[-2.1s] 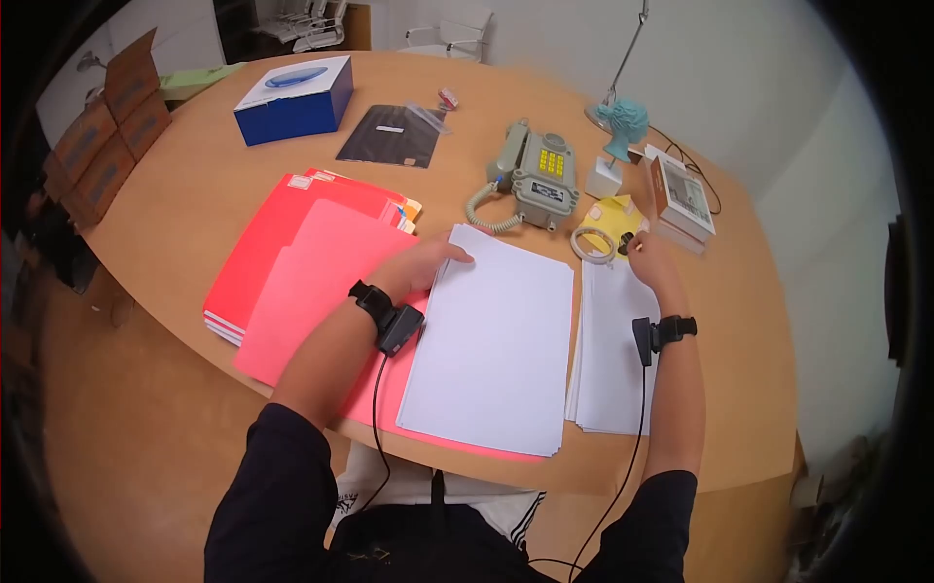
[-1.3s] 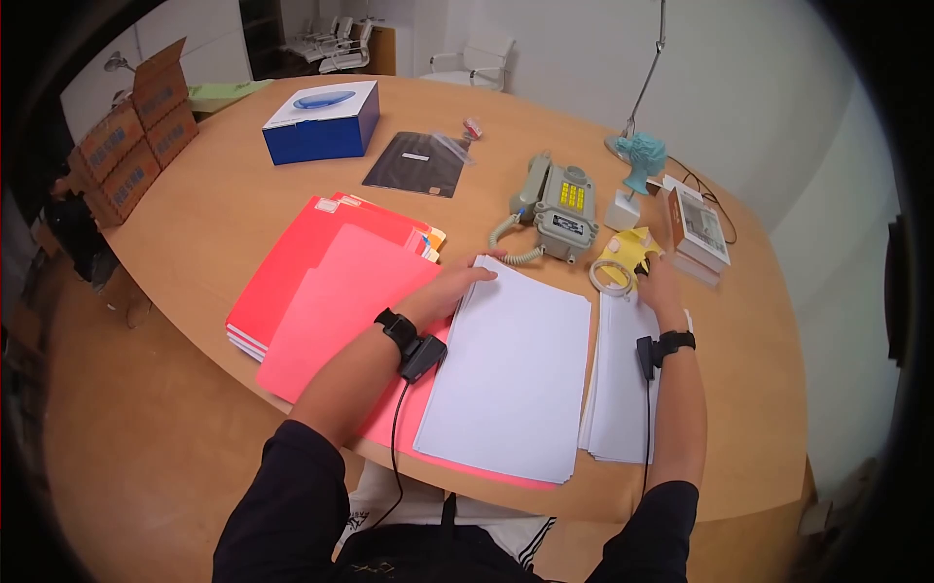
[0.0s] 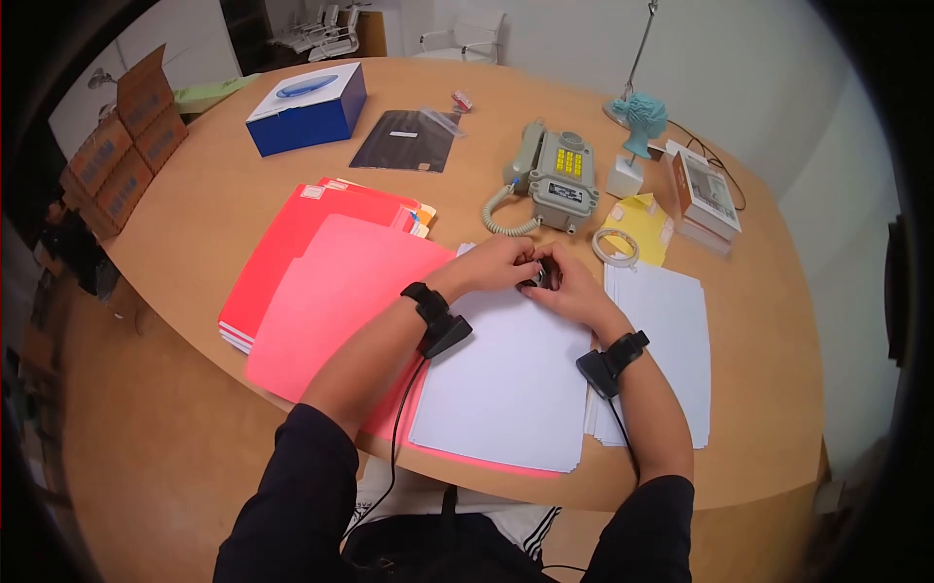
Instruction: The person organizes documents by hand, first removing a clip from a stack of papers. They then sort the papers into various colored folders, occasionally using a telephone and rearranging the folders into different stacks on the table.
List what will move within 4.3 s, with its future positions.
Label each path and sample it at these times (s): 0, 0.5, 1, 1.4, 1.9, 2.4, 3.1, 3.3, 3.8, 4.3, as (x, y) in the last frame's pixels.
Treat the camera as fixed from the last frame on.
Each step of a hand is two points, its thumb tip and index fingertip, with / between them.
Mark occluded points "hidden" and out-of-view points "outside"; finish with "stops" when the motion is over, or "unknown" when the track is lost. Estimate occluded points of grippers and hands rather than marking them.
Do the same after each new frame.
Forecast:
left hand: (537, 272)/(527, 267) (531, 263)/(532, 259) (528, 262)/(528, 257) (525, 264)/(526, 256) (525, 265)/(524, 260) (525, 262)/(524, 259) (533, 275)/(533, 247) (531, 285)/(538, 246) (526, 282)/(534, 251) (527, 278)/(530, 249)
right hand: (527, 292)/(537, 263) (533, 278)/(534, 251) (546, 266)/(545, 245) (547, 272)/(544, 249) (545, 276)/(544, 247) (540, 273)/(542, 247) (549, 264)/(544, 249) (549, 263)/(543, 252) (548, 265)/(545, 252) (540, 278)/(539, 247)

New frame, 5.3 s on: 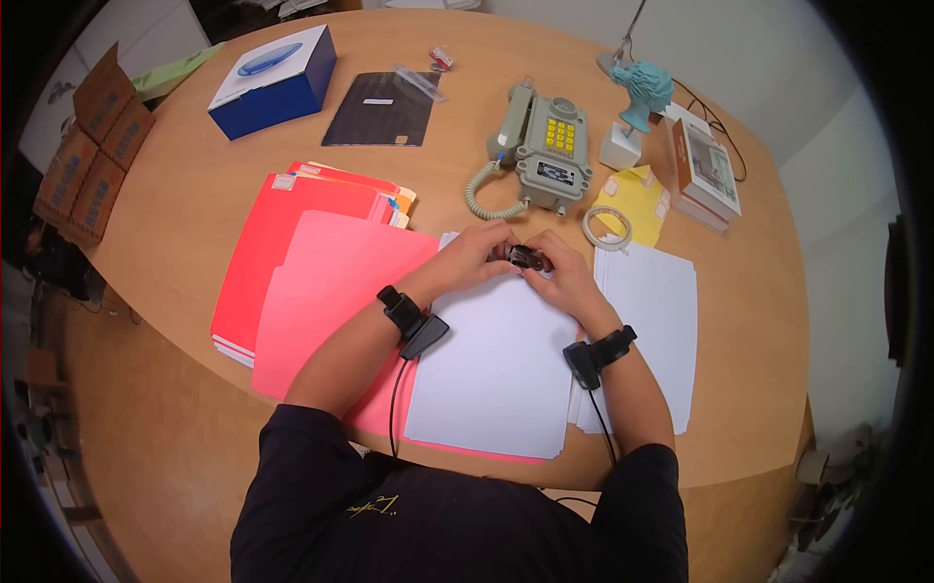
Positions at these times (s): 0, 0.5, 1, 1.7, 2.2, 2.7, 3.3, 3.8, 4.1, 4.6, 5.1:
black staple remover: (524, 257) (524, 258) (525, 262) (522, 253) (531, 244) (638, 220) stops
roll of tape: (606, 227) (606, 227) (606, 227) (606, 227) (606, 227) (606, 227) (606, 227) (606, 227) (607, 216) (604, 201) (601, 201)
left hand: (510, 269)/(511, 251) (514, 272)/(512, 252) (512, 272)/(510, 253) (514, 270)/(522, 239) (515, 260)/(517, 228) (509, 251)/(508, 248) stops
right hand: (526, 272)/(527, 250) (527, 273)/(528, 252) (528, 273)/(528, 256) (528, 272)/(532, 244) (528, 266)/(538, 244) (628, 224)/(646, 223) (647, 226)/(670, 214) (594, 249)/(599, 238) (599, 235)/(604, 230) (609, 227)/(609, 218) (596, 238)/(605, 222)

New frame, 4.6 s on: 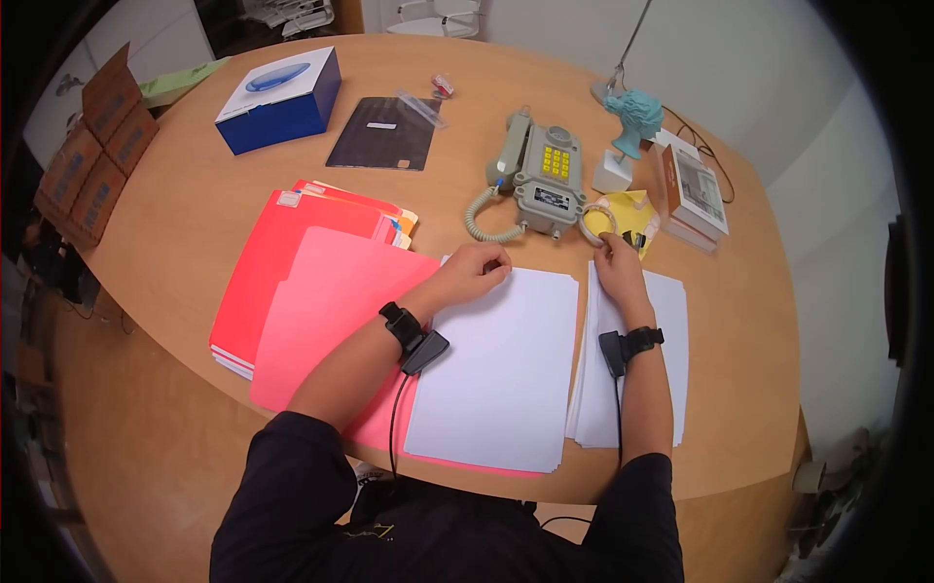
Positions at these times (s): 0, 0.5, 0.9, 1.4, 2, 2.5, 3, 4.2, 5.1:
thick stack of white paper: (493, 367) (493, 367) (493, 367) (493, 367) (492, 372) (492, 387) (493, 367) (494, 367) (480, 372)
white paper sheets: (628, 356) (628, 356) (628, 356) (628, 356) (628, 356) (628, 356) (628, 356) (633, 357) (576, 360)
left hand: (507, 268)/(505, 268) (506, 267)/(504, 268) (507, 268)/(504, 270) (473, 268)/(467, 252) (454, 259)/(454, 242) (467, 289)/(486, 274) (467, 314)/(476, 299) (461, 307)/(464, 295) (464, 308)/(473, 266)
right hand: (601, 249)/(602, 241) (589, 260)/(598, 245) (580, 278)/(595, 248) (541, 368)/(552, 341) (541, 371)/(551, 335) (540, 371)/(549, 336) (544, 375)/(553, 341) (608, 348)/(617, 342) (545, 372)/(548, 375)

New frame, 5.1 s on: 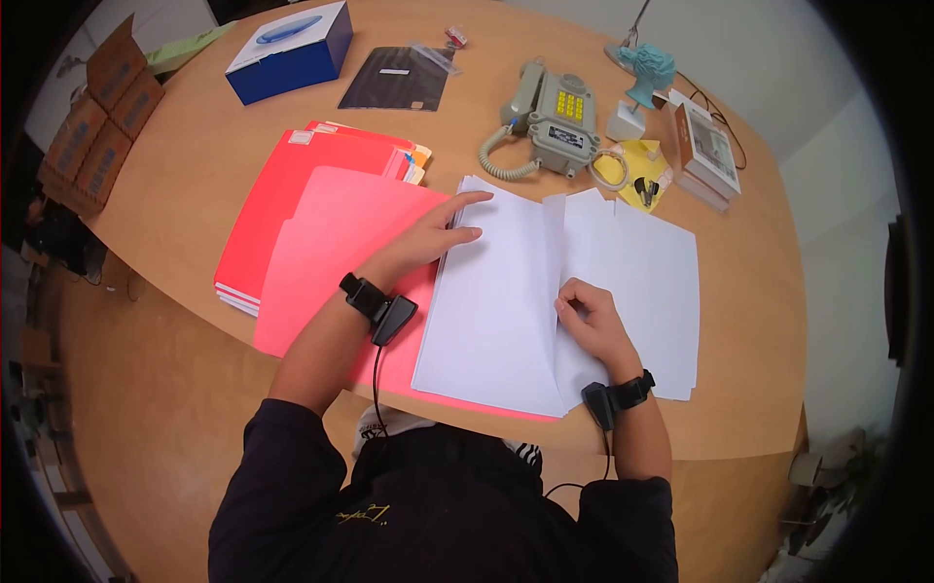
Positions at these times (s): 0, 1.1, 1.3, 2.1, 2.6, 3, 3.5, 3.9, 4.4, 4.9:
thick stack of white paper: (493, 302) (480, 309) (477, 309) (451, 319) (487, 307) (496, 303) (507, 301) stops
white paper sheets: (591, 294) (578, 294) (575, 295) (546, 303) (506, 298) stops
white paper sheets: (664, 299) (664, 299) (664, 299) (664, 299) (664, 299) (664, 299) (644, 301) stops
left hand: (479, 234)/(488, 195) (477, 232)/(483, 206) (477, 232)/(482, 205) (479, 228)/(461, 176) stops
right hand: (560, 304)/(563, 308) (628, 274)/(646, 254) (628, 272)/(644, 254) (618, 270)/(622, 286) (584, 289)/(575, 293) (582, 293)/(579, 301) (613, 278)/(633, 253) stops

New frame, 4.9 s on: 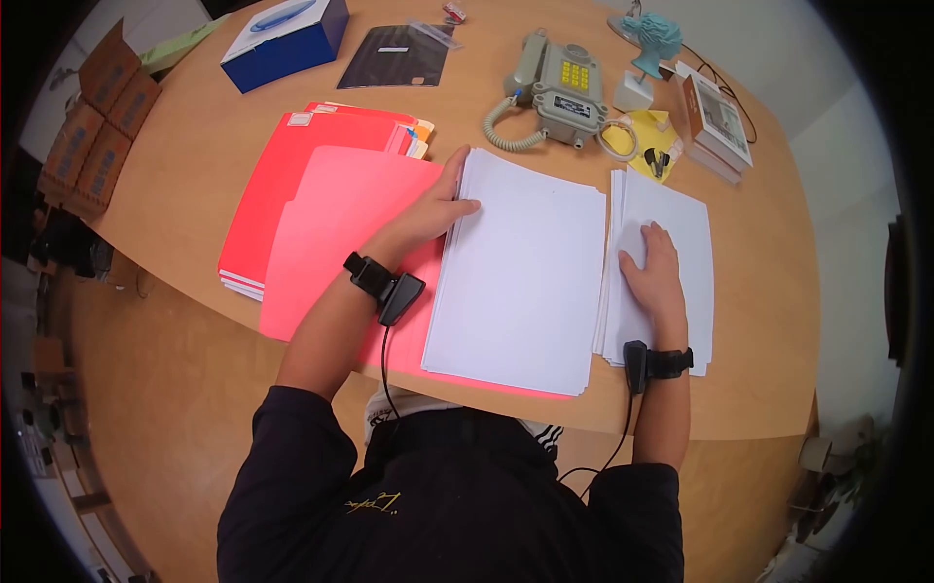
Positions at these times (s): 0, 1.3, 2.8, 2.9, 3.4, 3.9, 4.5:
right hand: (625, 256)/(645, 229) (627, 250)/(622, 219) (628, 249)/(635, 218) (627, 249)/(637, 219) (631, 247)/(648, 222) stops

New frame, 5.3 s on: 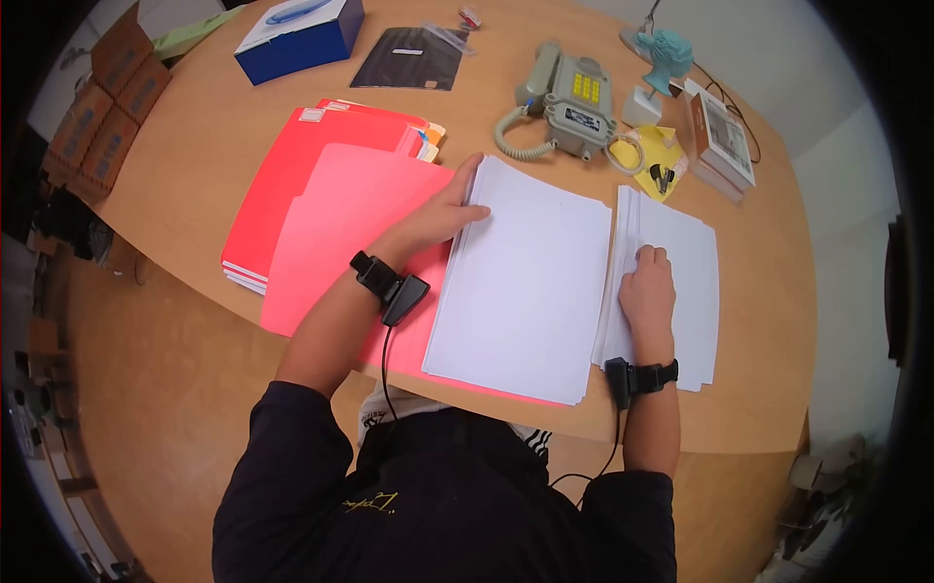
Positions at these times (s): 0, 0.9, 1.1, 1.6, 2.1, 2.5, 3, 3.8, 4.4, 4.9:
thick stack of white paper: (525, 284) (506, 287) (502, 287) (501, 287) (482, 291) (475, 281) (517, 286) stops
white paper sheets: (525, 281) (509, 285) (506, 285) (505, 285) (486, 286) hidden hidden hidden hidden hidden
white paper sheets: (667, 290) (621, 287) (621, 287) (619, 285) (583, 272) (551, 275) (525, 285) (520, 281) stops
right hand: (639, 275)/(640, 258) (584, 285)/(582, 258) (623, 265)/(630, 240) (639, 273)/(690, 255) (642, 248)/(640, 257) (621, 248)/(619, 255) (597, 270)/(602, 291) (584, 279)/(605, 287) (589, 277)/(610, 268) (622, 271)/(640, 257)

